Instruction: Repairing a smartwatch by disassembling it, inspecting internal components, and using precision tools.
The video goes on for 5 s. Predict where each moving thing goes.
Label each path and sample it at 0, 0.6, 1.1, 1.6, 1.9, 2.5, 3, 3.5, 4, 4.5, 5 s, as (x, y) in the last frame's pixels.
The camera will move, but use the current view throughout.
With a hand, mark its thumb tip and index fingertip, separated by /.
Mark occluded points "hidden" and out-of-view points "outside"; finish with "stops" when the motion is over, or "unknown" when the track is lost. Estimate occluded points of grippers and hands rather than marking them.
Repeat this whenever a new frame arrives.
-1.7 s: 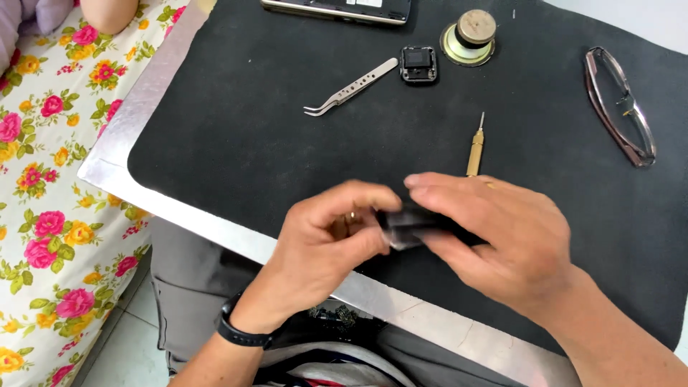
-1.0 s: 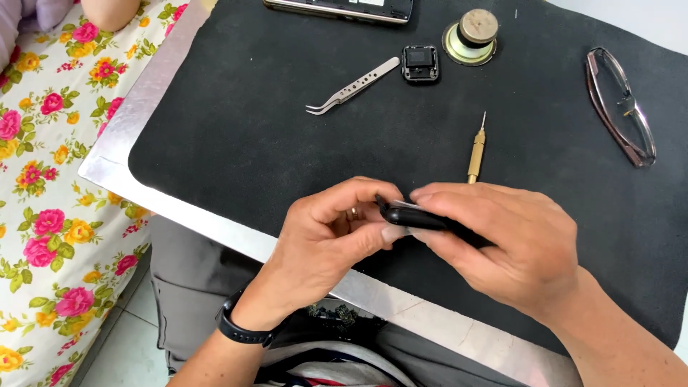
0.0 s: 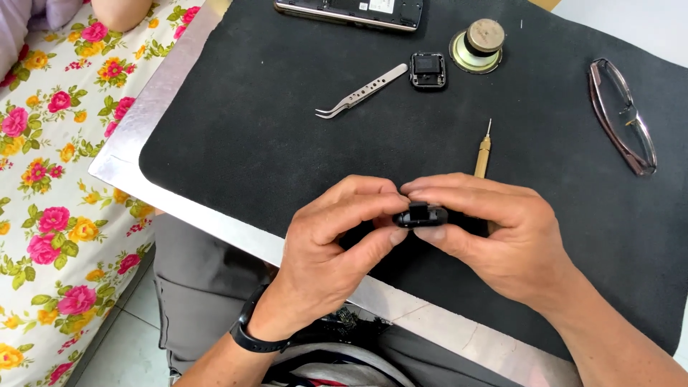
black smartwatch screen with protective film: (420, 216) (413, 199) (422, 204) (418, 197) (418, 194) (415, 196) (428, 213) (410, 198) (388, 215) (398, 195) (408, 198)
left hand: (401, 226)/(409, 206) (389, 214)/(397, 167) (415, 217)/(413, 177) (403, 202)/(394, 215) (394, 193)/(399, 209) (397, 201)/(404, 204) (401, 214)/(412, 203) (412, 221)/(407, 194) (366, 191)/(380, 176) (396, 214)/(410, 216) (411, 229)/(424, 231)
right hand: (420, 227)/(413, 198) (430, 192)/(390, 177) (436, 191)/(395, 184) (462, 171)/(410, 215) (431, 197)/(413, 219) (418, 214)/(407, 213) (459, 196)/(410, 189) (428, 217)/(415, 173) (403, 239)/(402, 188) (424, 220)/(417, 168) (425, 210)/(420, 186)

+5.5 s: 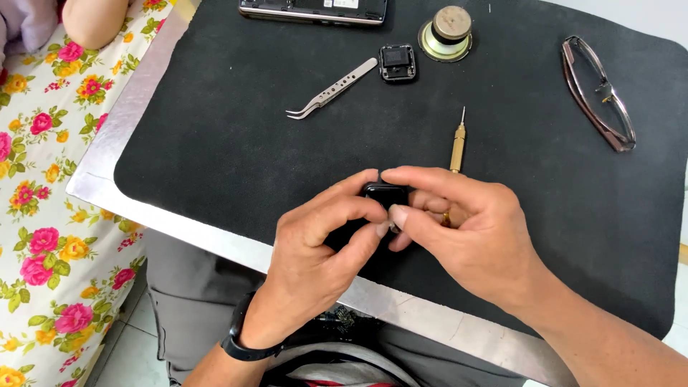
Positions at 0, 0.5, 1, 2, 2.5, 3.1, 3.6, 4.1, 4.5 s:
black smartwatch screen with protective film: (385, 198) (392, 200) (393, 202) (395, 207) (395, 211) (397, 212) (394, 210) (391, 213) (372, 222)
left hand: (376, 222)/(384, 224) (375, 226)/(374, 232) (369, 228)/(371, 234) (382, 230)/(380, 239) (382, 231)/(379, 242) (384, 231)/(379, 239) (384, 231)/(376, 240) (382, 233)/(380, 242) (380, 224)/(369, 189)
right hand: (397, 215)/(384, 177) (415, 191)/(401, 173) (417, 194)/(407, 175) (416, 194)/(406, 183) (411, 195)/(407, 187) (413, 196)/(409, 187) (413, 195)/(408, 188) (409, 196)/(407, 194) (397, 219)/(385, 178)

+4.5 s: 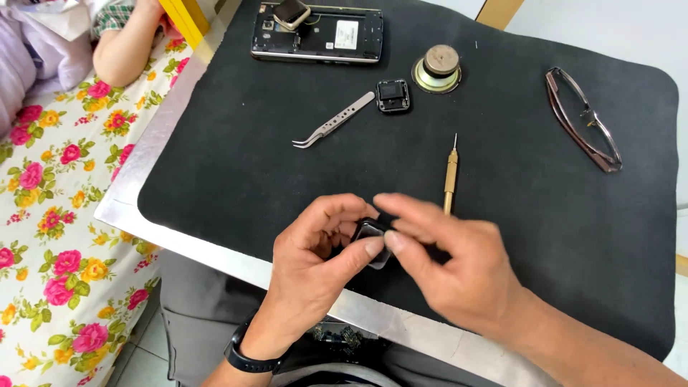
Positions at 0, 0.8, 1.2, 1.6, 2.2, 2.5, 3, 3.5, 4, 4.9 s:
black smartwatch screen with protective film: (372, 241) (320, 46) (349, 23) stops
curved silver tweezers: (335, 121) (335, 121) (335, 121) (335, 121) (293, 98) stops
gold smartwatch case: (291, 15) (291, 15) (291, 15) (291, 15) (291, 15) (291, 15) (294, 20) (354, 217) (344, 213) (349, 219)
small dark display panel: (289, 10) (289, 10) (289, 10) (289, 10) (289, 10) (289, 10) (291, 15) (303, 73) (318, 147) (320, 155)
left hand: (378, 243)/(368, 211) (314, 30)/(318, 15) outside (313, 147)/(311, 110) (270, 121)/(285, 103) (269, 29)/(271, 10) (297, 24)/outside (356, 229)/(366, 200) (322, 165)/(322, 133) (357, 234)/(364, 200)
right hand: (394, 238)/(382, 200) (378, 241)/(366, 226) (388, 232)/(383, 228) (426, 189)/(431, 173) (442, 176)/(433, 179) (440, 174)/(434, 179) (447, 170)/(439, 186) (430, 175)/(433, 172) (432, 173)/(434, 168) (472, 188)/(455, 212)

